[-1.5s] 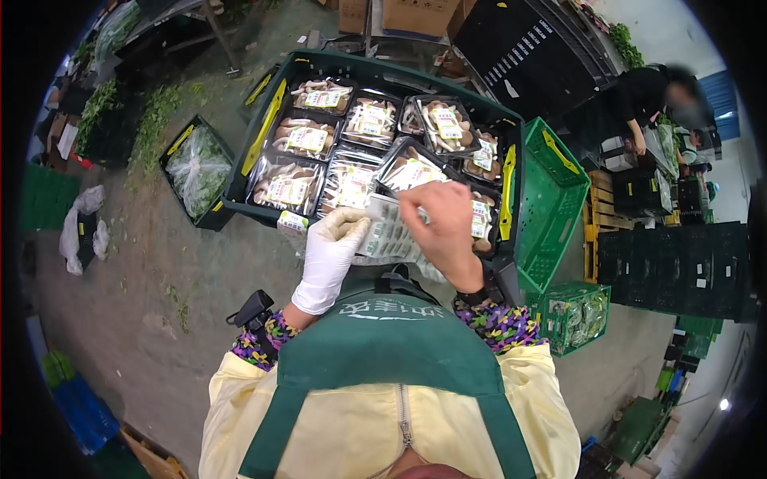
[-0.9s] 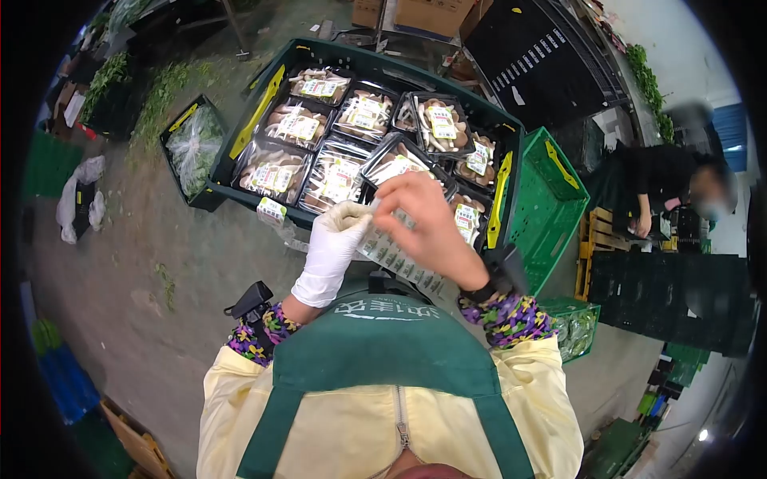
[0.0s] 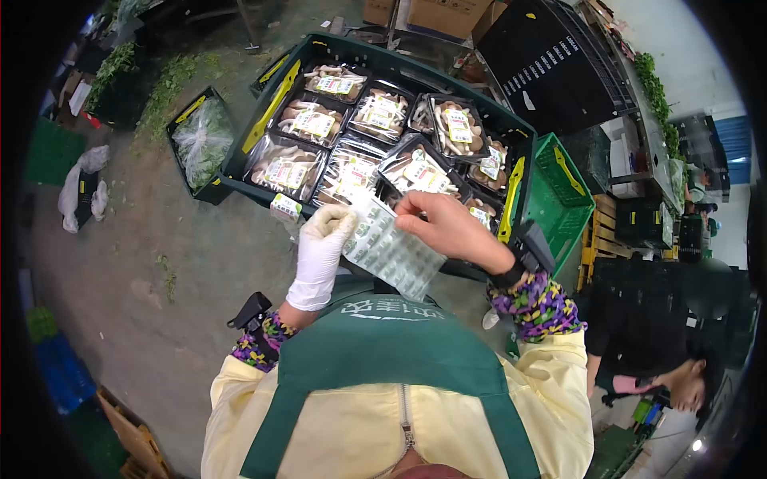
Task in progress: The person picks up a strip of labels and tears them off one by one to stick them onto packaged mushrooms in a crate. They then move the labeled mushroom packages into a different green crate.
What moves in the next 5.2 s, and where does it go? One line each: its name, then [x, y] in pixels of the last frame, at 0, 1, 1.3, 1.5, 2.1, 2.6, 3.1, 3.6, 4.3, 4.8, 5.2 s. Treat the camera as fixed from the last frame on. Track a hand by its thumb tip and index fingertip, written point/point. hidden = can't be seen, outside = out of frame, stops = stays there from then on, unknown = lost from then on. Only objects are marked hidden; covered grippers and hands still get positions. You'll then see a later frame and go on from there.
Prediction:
sheet of small green stickers: [393, 249] [420, 248] [418, 240] [408, 246] [351, 234] [274, 228] [263, 235] [256, 213] [351, 211] [366, 208] [338, 208]
left hand: [353, 218]/[351, 213] [394, 224]/[389, 219] [374, 203]/[379, 212] [353, 205]/[358, 213] [285, 207]/[296, 215] [215, 213]/[231, 223] [211, 221]/[225, 229] [215, 214]/[223, 216] [303, 212]/[296, 192] [318, 220]/[313, 214] [294, 213]/[297, 210]
right hand: [401, 222]/[402, 212] [424, 222]/[431, 216] [443, 180]/[447, 178] [482, 114]/[484, 122] [397, 73]/[406, 68] [365, 75]/[370, 75] [330, 66]/[329, 61] [256, 154]/[257, 142] [368, 181]/[370, 170] [392, 186]/[389, 178] [368, 174]/[368, 171]

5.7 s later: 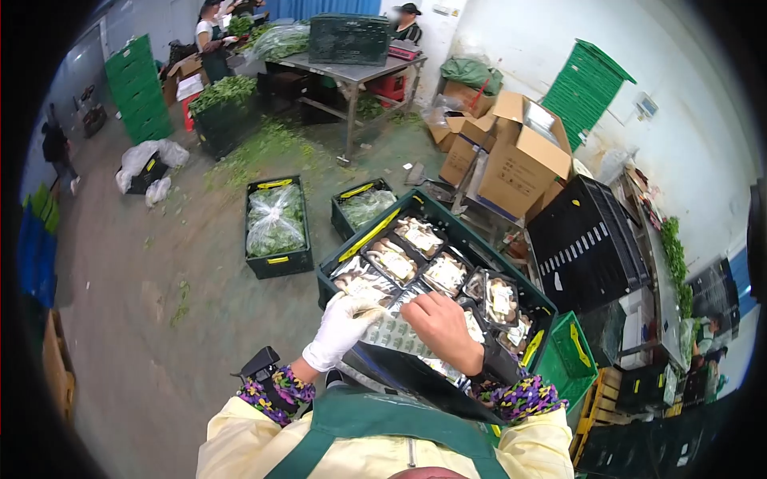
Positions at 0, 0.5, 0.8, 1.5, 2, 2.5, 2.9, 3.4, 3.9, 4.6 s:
sheet of small green stickers: [399, 334] [365, 338] [352, 340] [358, 334] [358, 337] [362, 338] [359, 342] [351, 342] [366, 346] [367, 350]
left hand: [378, 315]/[379, 311] [331, 323]/[336, 324] [314, 326]/[319, 330] [321, 321]/[325, 324] [323, 325]/[328, 328] [324, 327]/[329, 328] [324, 327]/[329, 330] [319, 328]/[322, 330] [339, 328]/[342, 331] [336, 333]/[338, 334]
right hand: [414, 321]/[408, 312] [425, 247]/[426, 250] [404, 245]/[410, 250] [390, 243]/[398, 247] [378, 262]/[381, 262] [383, 265]/[384, 264] [379, 264]/[381, 262] [360, 274]/[362, 267] [390, 326]/[393, 321] [390, 316]/[394, 314]

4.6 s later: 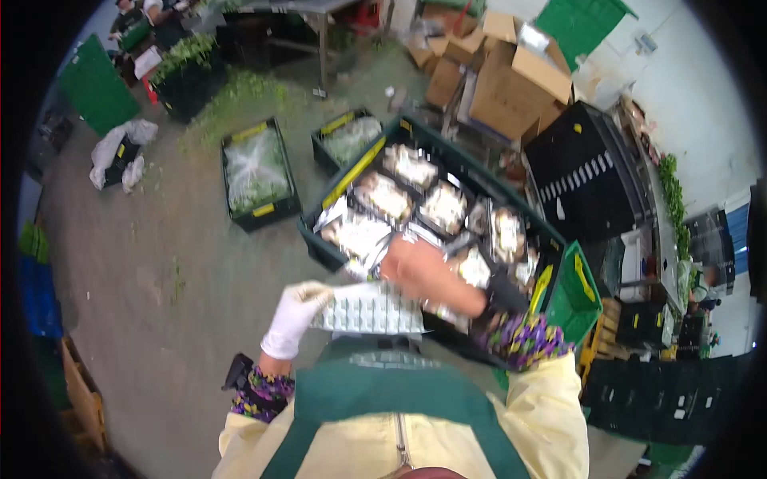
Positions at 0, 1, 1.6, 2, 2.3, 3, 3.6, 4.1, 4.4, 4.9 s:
sheet of small green stickers: [368, 310] [364, 318] [370, 312] [361, 310] [355, 311] [406, 315] [452, 339] [463, 340] stops
left hand: [331, 295]/[333, 296] [327, 304]/[330, 305] [333, 293]/[333, 297] [325, 291]/[326, 295] [321, 292]/[327, 292] [362, 301]/[363, 286] [436, 332]/[438, 304] [446, 335]/[448, 312] [444, 333]/[443, 320] [447, 335]/[443, 324]
right hand: [390, 270]/[394, 267] [423, 234]/[427, 234] [439, 253]/[441, 265] [441, 255]/[444, 262] [440, 253]/[448, 244] [442, 299]/[443, 292] [473, 325]/[473, 316] [483, 325]/[483, 313] stops

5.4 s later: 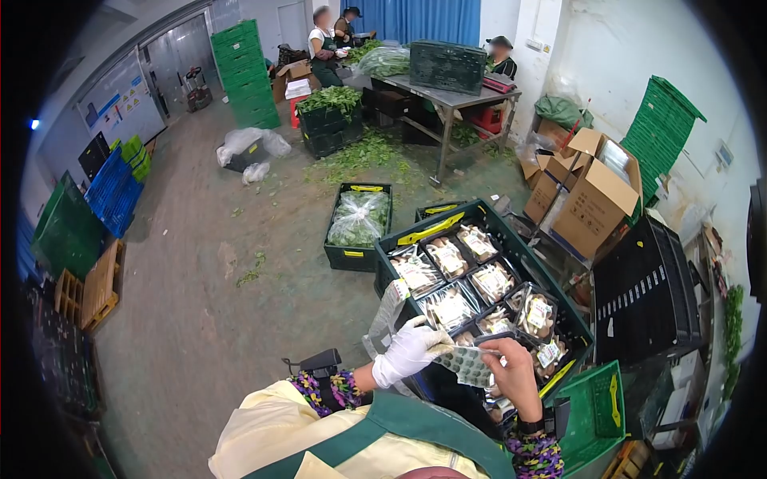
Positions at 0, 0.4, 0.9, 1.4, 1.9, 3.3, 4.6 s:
sheet of small green stickers: [463, 365] [466, 359] [459, 367] [430, 329] [400, 299] [432, 336] [443, 329]
wrapped black tray of mushrooms: [537, 314] [537, 314] [537, 314] [537, 314] [537, 314] [470, 252] [460, 245]
left hand: [449, 351]/[449, 346] [453, 346]/[452, 341] [448, 348]/[448, 346] [420, 312]/[419, 310] [388, 282]/[388, 280] [418, 313]/[418, 313] [442, 314]/[444, 310]
right hand: [485, 358]/[486, 348] [493, 346]/[497, 345] [478, 353]/[476, 344] [477, 293]/[480, 294] [513, 279]/[507, 289] [503, 280]/[502, 285] [467, 324]/[469, 325]

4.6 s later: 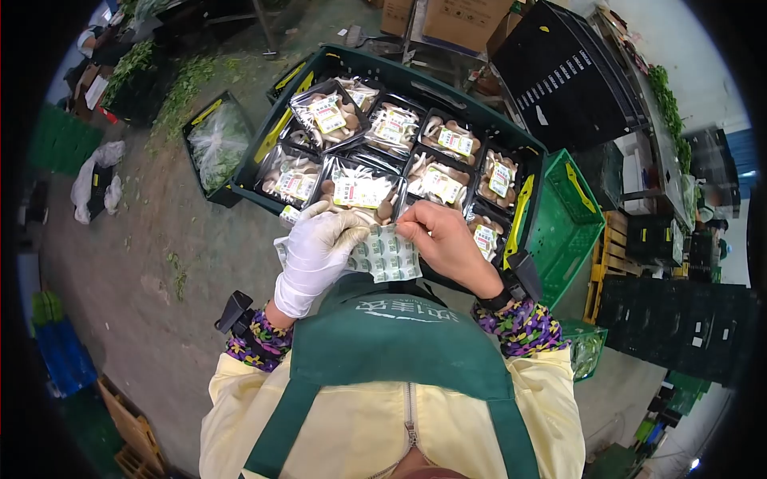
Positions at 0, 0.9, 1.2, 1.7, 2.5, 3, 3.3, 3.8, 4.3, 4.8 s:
sheet of small green stickers: [375, 254] [374, 263] [362, 266] [372, 265] [393, 275] [377, 274] [374, 274] [373, 274] [387, 267] [411, 258]
left hand: [361, 233]/[359, 227] [354, 246]/[350, 249] [337, 254]/[337, 256] [350, 251]/[348, 254] [390, 245]/[388, 238] [375, 243]/[371, 239] [373, 244]/[369, 240] [370, 245]/[369, 244] [379, 240]/[376, 238] [404, 243]/[402, 237]
right hand: [400, 229]/[404, 227] [453, 120]/[459, 121] [444, 124]/[455, 115] [431, 162]/[430, 152] [418, 245]/[420, 237] [399, 244]/[400, 237] [403, 234]/[407, 226] [419, 218]/[425, 215] [405, 248]/[403, 220] [430, 252]/[430, 241]

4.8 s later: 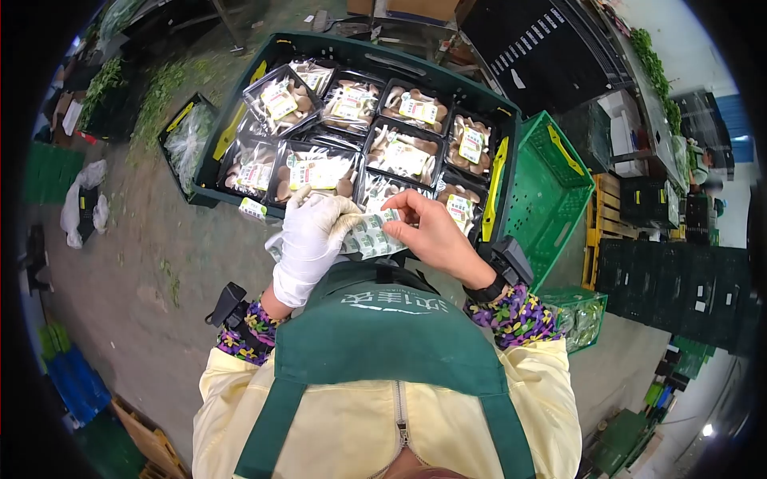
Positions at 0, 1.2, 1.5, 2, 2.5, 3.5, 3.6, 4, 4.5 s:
sheet of small green stickers: [367, 236] [354, 249] [330, 246] [299, 236] [302, 236] [288, 230] [281, 215] [252, 203] [178, 347]
left hand: [357, 221]/[353, 215] [343, 226]/[341, 225] [322, 224]/[318, 221] [290, 215]/[286, 216] [287, 216]/[285, 218] [273, 213]/[270, 213] [267, 200]/[263, 200] [184, 178]/[176, 156] [270, 112]/[266, 123]
right hand: [386, 227]/[386, 216] [484, 198]/[486, 206] [483, 198]/[486, 205] [489, 159]/[506, 152] [489, 132]/[489, 129] [436, 119]/[437, 118] [367, 133]/[369, 136] [303, 220]/[302, 213] [303, 337]/[288, 326]

